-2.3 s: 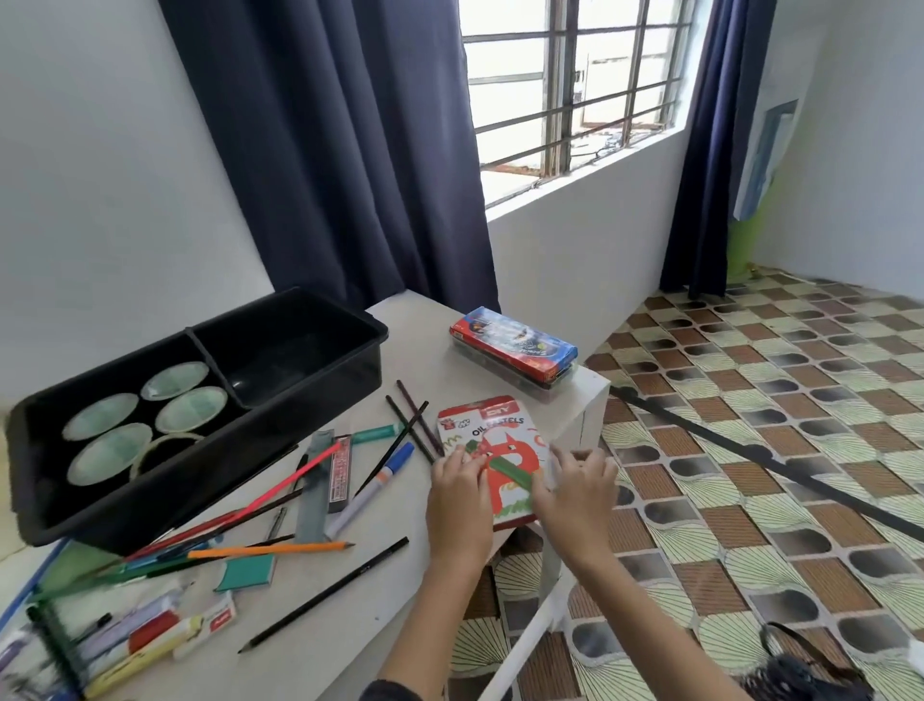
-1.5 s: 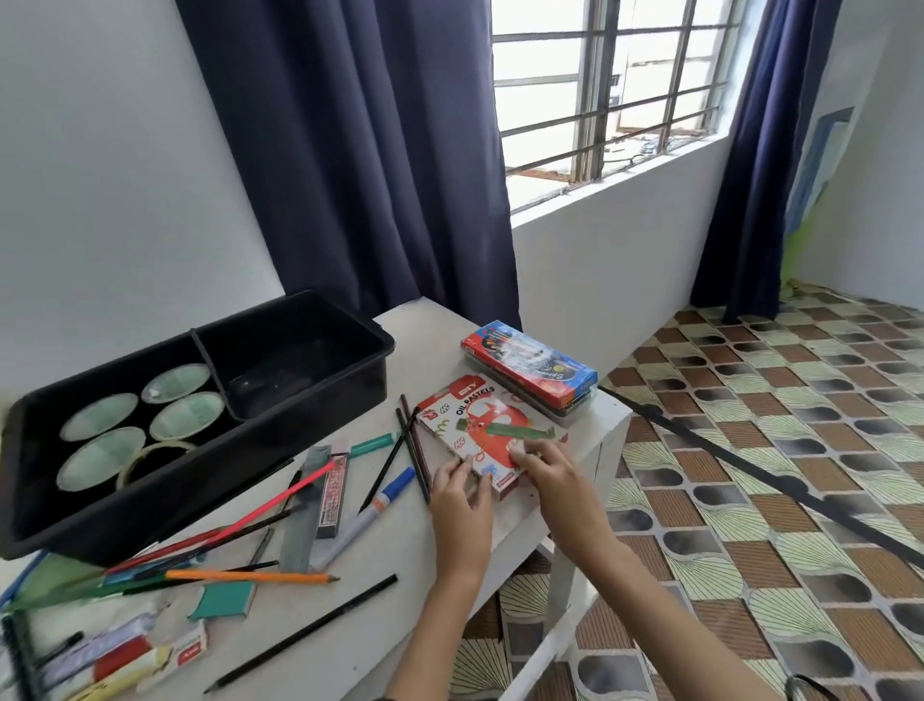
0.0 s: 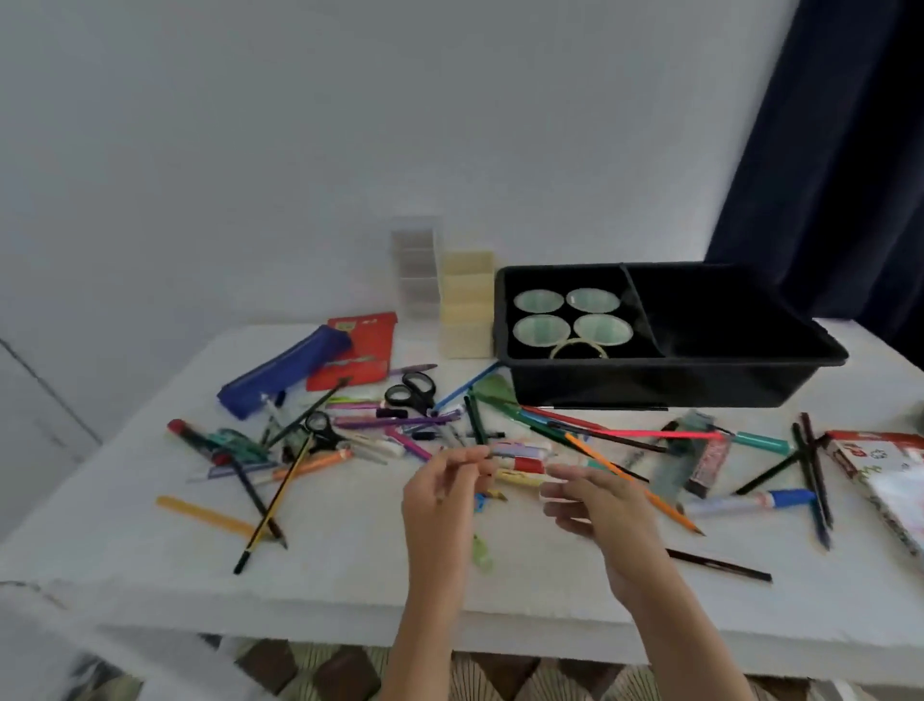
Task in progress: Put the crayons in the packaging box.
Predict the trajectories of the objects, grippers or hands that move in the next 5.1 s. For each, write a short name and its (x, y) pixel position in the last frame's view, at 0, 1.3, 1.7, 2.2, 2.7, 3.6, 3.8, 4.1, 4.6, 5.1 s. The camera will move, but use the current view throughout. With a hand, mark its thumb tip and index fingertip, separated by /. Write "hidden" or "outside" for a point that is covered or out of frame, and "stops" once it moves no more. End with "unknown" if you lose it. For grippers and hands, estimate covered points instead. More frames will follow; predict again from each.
red colored pencil box: (355, 351) (316, 333) (310, 322) (322, 275) (336, 348) (297, 455) (311, 491) (395, 582) (428, 617) (330, 585)
left hand: (469, 465)/(489, 451) (302, 368)/(313, 355) (291, 343)/(291, 325) (311, 355)/(319, 341) (327, 394)/(346, 392) (229, 442)/(263, 443) (253, 471)/(286, 474) (337, 547)/(362, 565) (401, 572)/(376, 536) (381, 652)/(394, 498)
right hand: (571, 486)/(545, 474) (380, 362)/(388, 355) (362, 344)/(370, 339) (374, 326)/(375, 295) (410, 378)/(399, 359) (438, 461)/(424, 444) (466, 458)/(436, 456) (490, 542)/(502, 496) (531, 575)/(547, 531) (433, 530)/(458, 508)

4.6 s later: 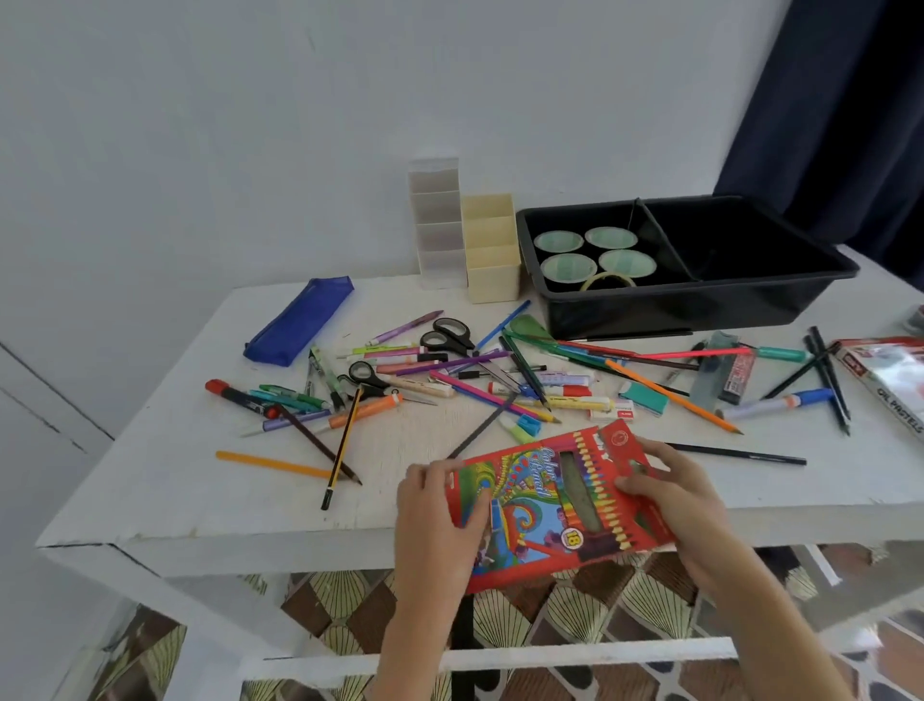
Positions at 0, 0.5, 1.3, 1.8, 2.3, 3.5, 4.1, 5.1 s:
red colored pencil box: (552, 509) (456, 501) (427, 485) (417, 475) stops
gray colored pencil: (482, 426) (482, 426) (453, 342) (483, 426) hidden hidden hidden hidden
pink colored pencil: (488, 397) (488, 397) (488, 397) (488, 397) (488, 397) (480, 405) (545, 444) hidden
left hand: (496, 486)/(463, 458) (484, 556)/(470, 425) (455, 535)/(444, 424) (436, 525)/(439, 417) stops
right hand: (613, 478)/(621, 440) (510, 451)/(527, 431) (487, 346)/(507, 261) (520, 432)/(524, 417) (477, 421)/(476, 417) (511, 408)/(511, 390) (585, 438)/(572, 425) (478, 422)/(477, 417)

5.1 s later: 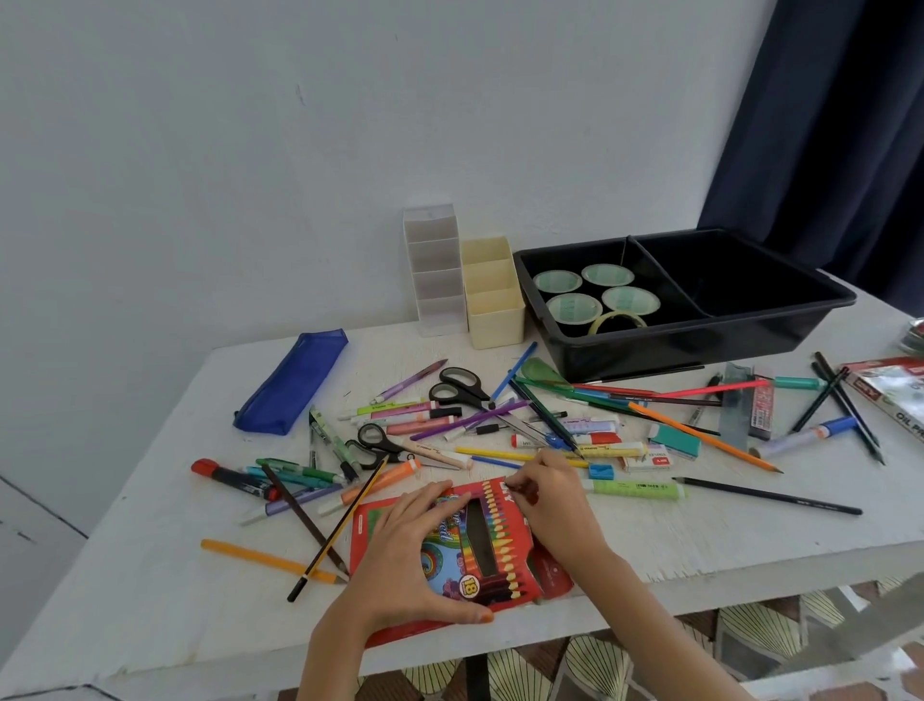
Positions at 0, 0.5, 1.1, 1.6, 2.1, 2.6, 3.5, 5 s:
yellow colored pencil: (517, 457) (512, 456) (531, 443) (546, 499) hidden hidden hidden hidden
purple colored pencil: (469, 421) (469, 421) (469, 421) (469, 421) (469, 421) (467, 421) (575, 472) (517, 488)
right hand: (508, 483)/(505, 477) (564, 454)/(553, 438) (597, 434)/(587, 422) (576, 471)/(563, 462) (507, 487)/(507, 484) (533, 409)/(516, 406) (636, 440)/(615, 444) (518, 482)/(503, 485)

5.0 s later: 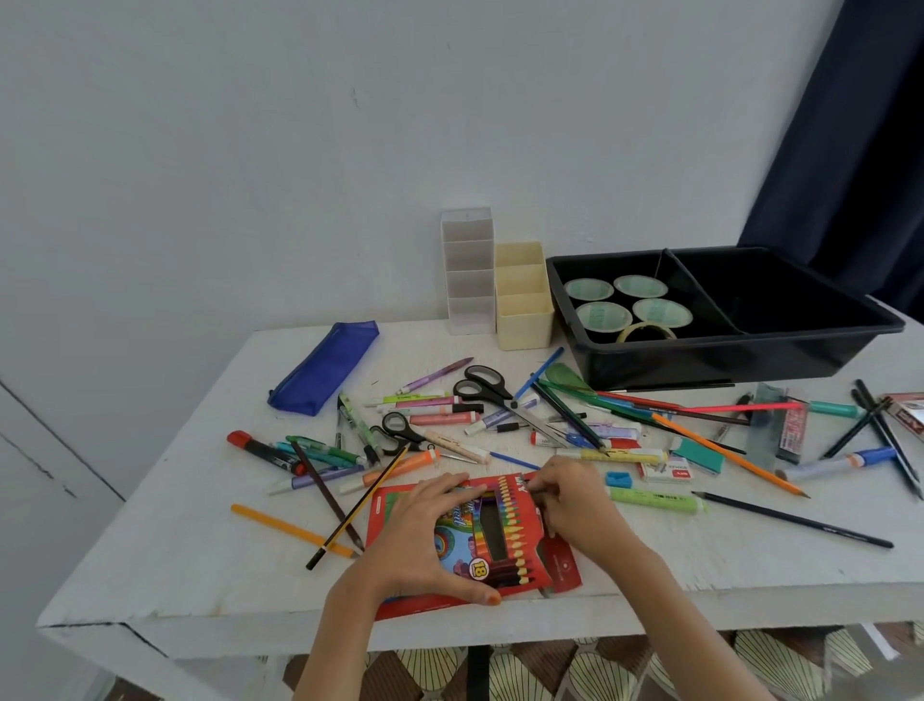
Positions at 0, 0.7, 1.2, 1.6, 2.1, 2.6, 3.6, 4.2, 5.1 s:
red colored pencil box: (471, 542) (471, 542) (472, 543) (472, 543) (471, 543) (470, 543) (471, 543) (470, 543) (481, 516)
blackish green colored pencil: (569, 415) (571, 414) (619, 470) (549, 495) hidden hidden hidden hidden hidden
green colored pencil: (575, 409) (575, 409) (575, 409) (575, 409) (575, 409) (569, 411) (569, 487) hidden hidden
left hand: (497, 595)/(490, 483) (496, 594)/(489, 485) (497, 594)/(488, 484) (497, 597)/(490, 486) (497, 597)/(490, 485) (495, 594)/(487, 483) (498, 598)/(489, 484) (501, 596)/(490, 481) (517, 547)/(499, 438)
right hand: (534, 480)/(520, 482) (622, 437)/(618, 426) (692, 425)/(679, 420) (569, 496)/(566, 488) (530, 498)/(530, 500) (595, 438)/(602, 422) (604, 470)/(600, 462) (536, 516)/(536, 504) (568, 464)/(549, 457)

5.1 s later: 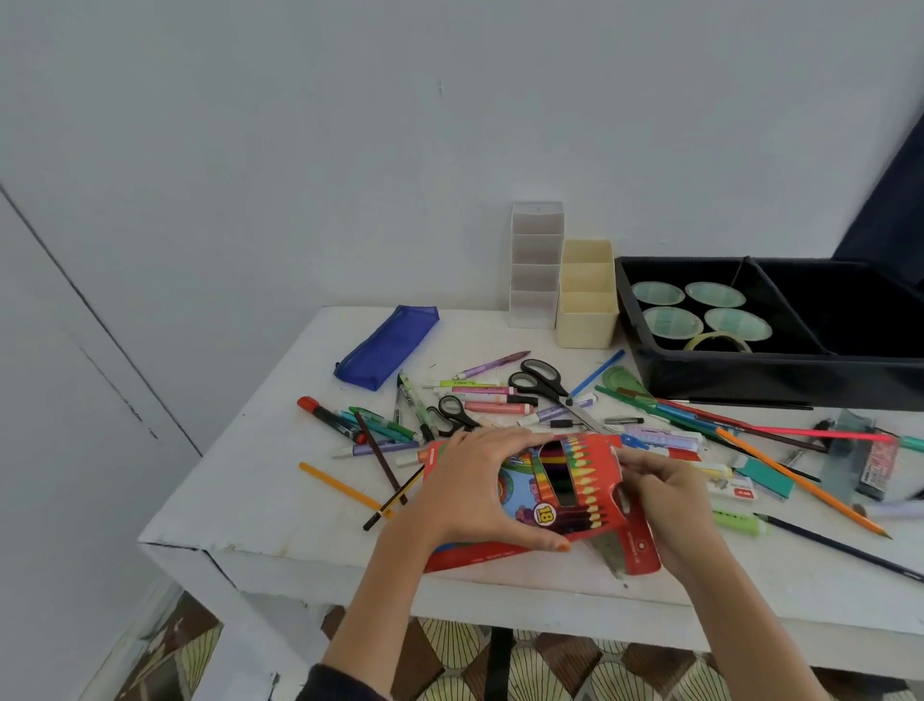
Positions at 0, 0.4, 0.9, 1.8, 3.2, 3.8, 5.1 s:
red colored pencil box: (531, 503) (347, 508) (177, 554) (230, 506) (244, 503) (259, 514) (301, 509)
yellow-orange colored pencil: (344, 489) (334, 485) (324, 480) hidden hidden hidden hidden
brown colored pencil: (380, 455) (380, 455) (380, 455) (380, 455) (392, 443) (342, 511) hidden
left hand: (566, 537)/(555, 430) (375, 538)/(365, 435) (195, 579)/(192, 492) (250, 544)/(261, 451) (265, 540)/(270, 446) (275, 561)/(279, 458) (316, 550)/(324, 454)
right hand: (621, 464)/(603, 456) (439, 453)/(418, 443) (343, 479)/(344, 468) (305, 482)/(295, 480) (414, 475)/(409, 468) (344, 500)/(334, 494) (394, 491)/(381, 479)

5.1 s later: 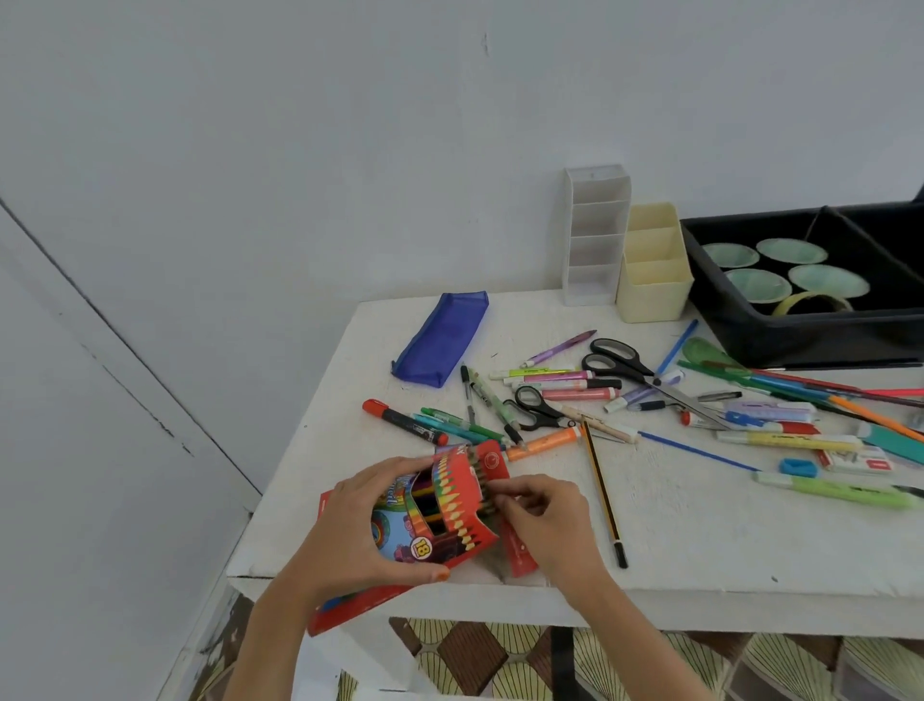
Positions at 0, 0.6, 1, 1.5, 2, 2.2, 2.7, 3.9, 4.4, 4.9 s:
red colored pencil box: (419, 526) (647, 486) (685, 470) (664, 465) (662, 453) (699, 453) (857, 514) (761, 514) (751, 505) (748, 505)
blue colored pencil: (676, 348) (676, 348) (676, 348) (704, 339) (750, 372) (799, 450) (908, 525) hidden hidden hidden
orange colored pencil: (878, 419) (878, 419) (878, 419) (878, 419) (878, 419) (878, 419) (878, 419) (878, 419) (907, 435) (898, 439)
left hand: (446, 570)/(430, 463) (679, 527)/(664, 416) (720, 508)/(683, 407) (699, 510)/(664, 404) (693, 492)/(660, 391) (731, 494)/(692, 386) (912, 576)/(858, 444) (812, 581)/(764, 453) (801, 573)/(757, 448) (800, 572)/(750, 446)
right hand: (502, 495)/(488, 484) (737, 463)/(726, 449) (769, 387)/(750, 381) (668, 361)/(680, 373) (846, 403)/(819, 386) (916, 465)/(887, 448) outside/(911, 508) (816, 514)/(811, 506) outside outside

